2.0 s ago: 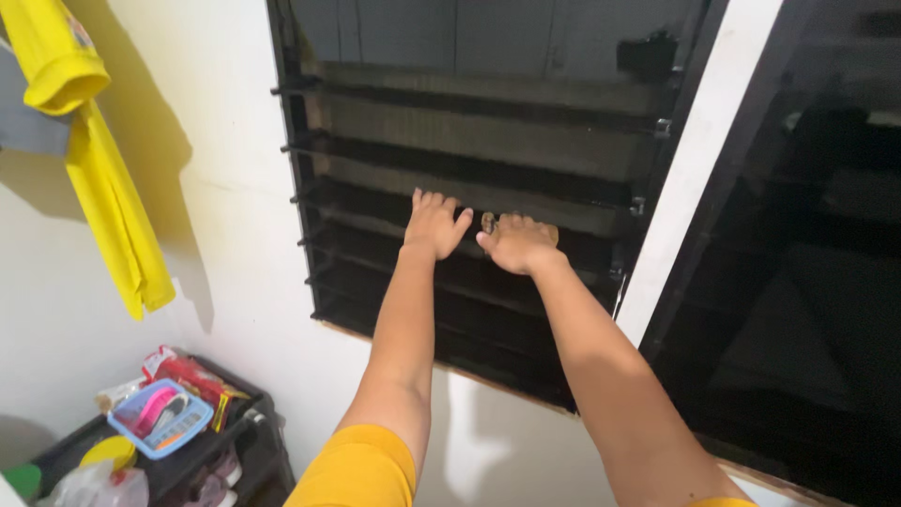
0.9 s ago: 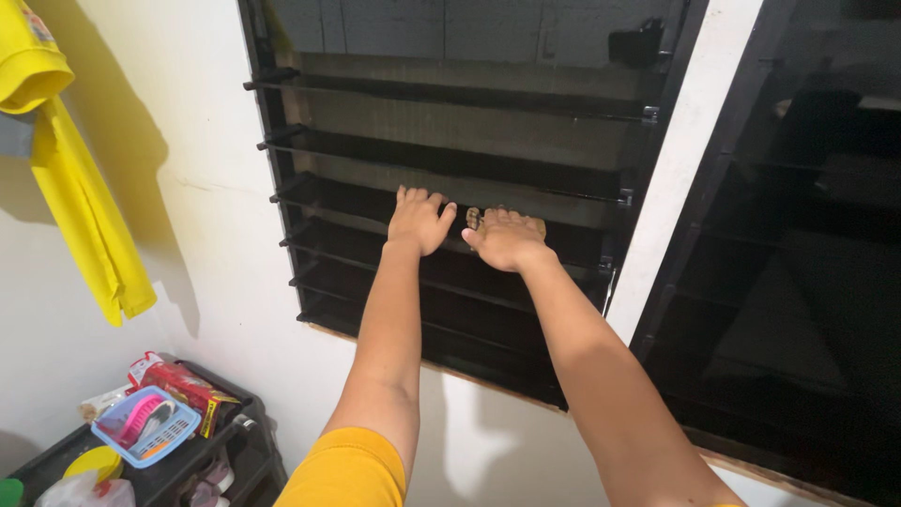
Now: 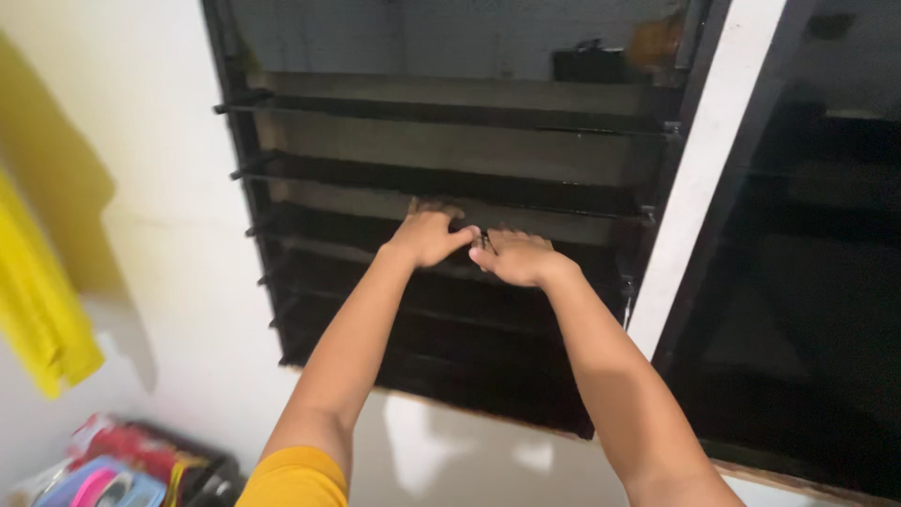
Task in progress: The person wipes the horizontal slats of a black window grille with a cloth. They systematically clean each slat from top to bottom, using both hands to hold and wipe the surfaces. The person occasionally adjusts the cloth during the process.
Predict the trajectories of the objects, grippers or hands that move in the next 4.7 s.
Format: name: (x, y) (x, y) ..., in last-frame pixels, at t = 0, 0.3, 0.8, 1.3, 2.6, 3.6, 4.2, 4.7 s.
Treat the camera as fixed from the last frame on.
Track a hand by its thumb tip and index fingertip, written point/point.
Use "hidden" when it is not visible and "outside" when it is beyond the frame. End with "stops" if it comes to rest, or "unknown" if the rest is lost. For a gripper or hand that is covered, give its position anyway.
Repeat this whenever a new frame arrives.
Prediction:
tan cleaning cloth: (487, 241) (470, 243) (488, 238) (486, 243) (545, 221) hidden (319, 232) (319, 208)
left hand: (475, 231)/(459, 211) (451, 230)/(444, 222) (409, 244)/(396, 229) (411, 245)/(403, 224) (400, 199)/(394, 183) (326, 184)/(334, 180) (319, 175)/(328, 178) (296, 194)/(299, 172)
right hand: (472, 252)/(487, 251) (464, 256)/(471, 241) (482, 249)/(501, 220) (477, 250)/(500, 225) (517, 224)/(555, 214) (329, 208)/(342, 211) (305, 216)/(324, 234) (313, 210)/(324, 199)

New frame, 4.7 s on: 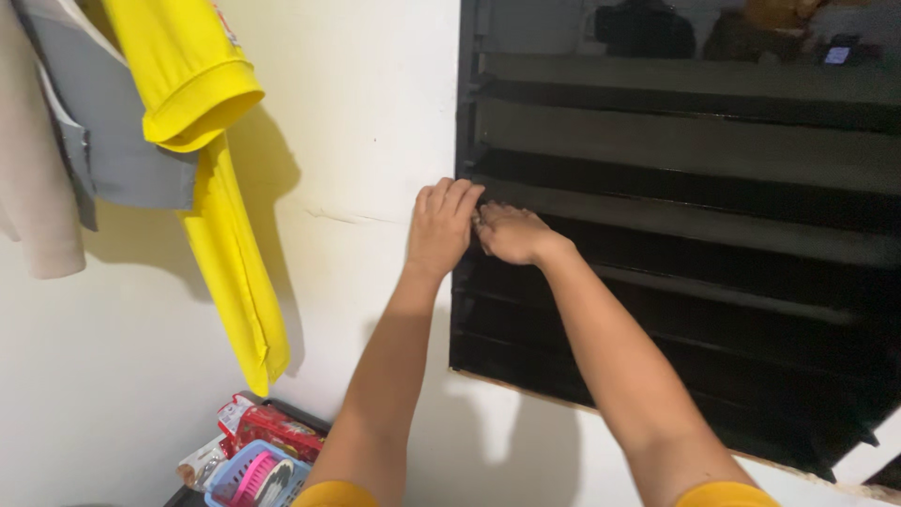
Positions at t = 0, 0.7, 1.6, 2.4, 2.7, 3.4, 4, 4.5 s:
tan cleaning cloth: (480, 223) (480, 218) (472, 214) (609, 230) (677, 242) (829, 262) (649, 237) (852, 265)
left hand: (469, 210)/(478, 184) (471, 242)/(466, 227) (472, 242)/(464, 239) (608, 218)/(590, 220) (634, 220)/(604, 216) (652, 225)/(615, 216) (627, 221)/(608, 238) (626, 222)/(608, 238)
right hand: (480, 228)/(480, 210) (479, 216)/(487, 197) (474, 222)/(474, 205) (603, 239)/(602, 226) (683, 244)/(688, 236) (826, 279)/(818, 254) (657, 246)/(649, 230) (859, 271)/(848, 254)

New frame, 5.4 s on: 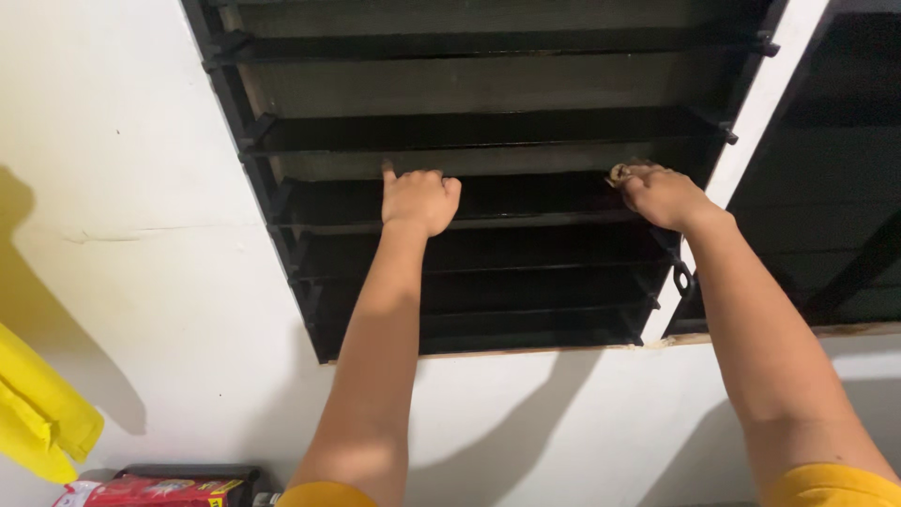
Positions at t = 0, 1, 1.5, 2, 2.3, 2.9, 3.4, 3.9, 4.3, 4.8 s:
tan cleaning cloth: (624, 175) (618, 175) (484, 194) (633, 173) (646, 183) (628, 198) (601, 200) (489, 207) (610, 198) (529, 203)
left hand: (447, 175)/(437, 189) (448, 177)/(437, 204) (446, 176)/(437, 193) (443, 176)/(437, 188) (443, 178)/(435, 203) (446, 178)/(434, 209) (445, 179)/(436, 177) (442, 177)/(430, 198) (442, 177)/(432, 184) (440, 179)/(431, 181)
right hand: (629, 179)/(619, 176) (617, 178)/(615, 169) (496, 202)/(487, 185) (639, 182)/(640, 168) (648, 194)/(647, 189) (621, 214)/(613, 195) (618, 211)/(603, 204) (500, 222)/(490, 199) (608, 214)/(608, 211) (551, 219)/(529, 202)

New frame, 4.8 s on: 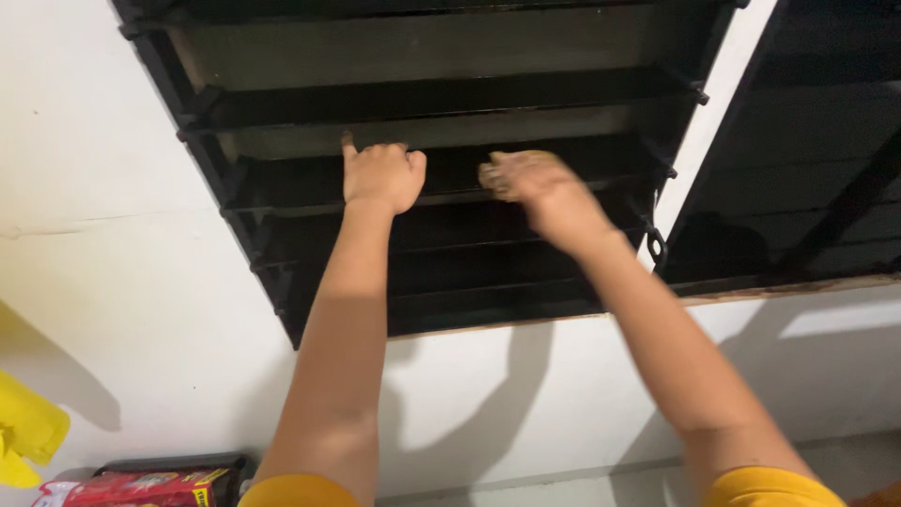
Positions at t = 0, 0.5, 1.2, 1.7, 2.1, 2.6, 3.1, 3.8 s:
tan cleaning cloth: (504, 172) (582, 164) (593, 132) (483, 139) (369, 148) hidden hidden (580, 165)
left hand: (410, 148)/(402, 151) (411, 147)/(397, 167) (414, 148)/(404, 181) (388, 132)/(378, 171) (287, 156)/(297, 163) (268, 153)/(268, 138) (337, 154)/(342, 147) (508, 143)/(471, 150)
right hand: (527, 188)/(503, 170) (564, 191)/(568, 167) (582, 134)/(583, 135) (481, 143)/(476, 149) (364, 150)/(373, 161) (265, 165)/(269, 163) (317, 198)/(303, 198) (589, 174)/(575, 168)

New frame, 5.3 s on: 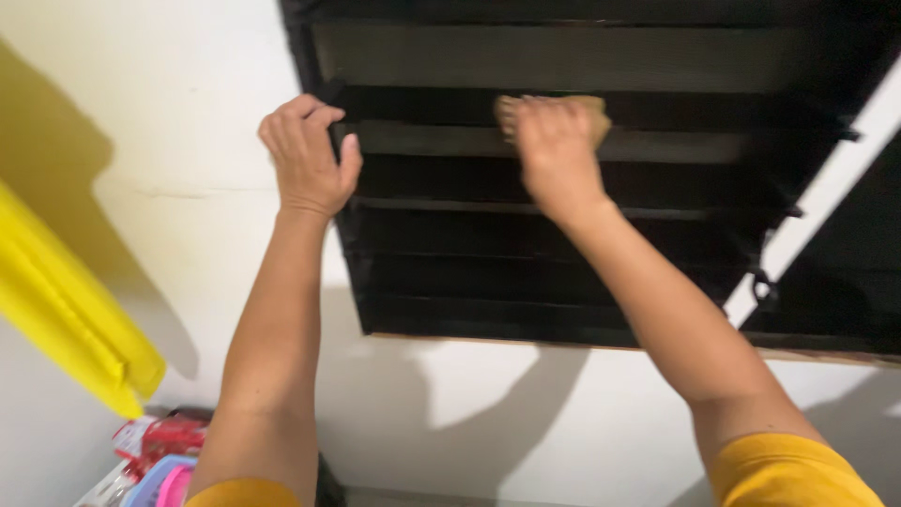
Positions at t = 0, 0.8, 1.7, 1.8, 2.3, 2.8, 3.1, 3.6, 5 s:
tan cleaning cloth: (549, 110) (408, 111) (747, 114) (751, 116) (551, 117) (405, 107) (466, 125) (789, 112) (436, 179)
left hand: (352, 139)/(335, 113) (363, 143)/(351, 120) (497, 144)/(494, 123) (488, 150)/(484, 130) (393, 148)/(378, 126) (366, 153)/(348, 133) (440, 166)/(431, 146) (522, 195)/(524, 173) (339, 187)/(336, 173)
right hand: (532, 136)/(521, 105) (393, 138)/(381, 101) (767, 120)/(755, 117) (759, 121)/(749, 114) (532, 138)/(522, 114) (371, 138)/(364, 101) (481, 144)/(468, 115) (797, 131)/(778, 120) (392, 203)/(400, 178)

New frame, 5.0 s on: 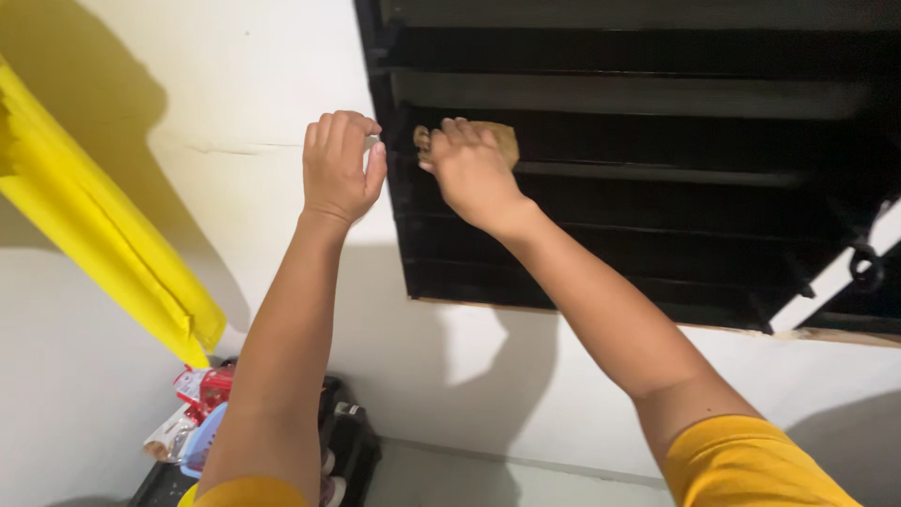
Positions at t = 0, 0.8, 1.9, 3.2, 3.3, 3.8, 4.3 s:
tan cleaning cloth: (479, 137) (599, 135) (535, 117) (748, 121) (784, 115) (775, 120) (799, 128)
left hand: (378, 146)/(374, 130) (538, 140)/(532, 133) (402, 112)/(401, 118) (573, 113)/(564, 122) (587, 111)/(578, 119) (609, 119)/(593, 114) (619, 131)/(595, 115)
right hand: (432, 162)/(440, 136) (587, 168)/(587, 148) (517, 121)/(525, 111) (750, 112)/(752, 115) (805, 115)/(793, 137) (786, 120)/(802, 117) (799, 139)/(811, 120)

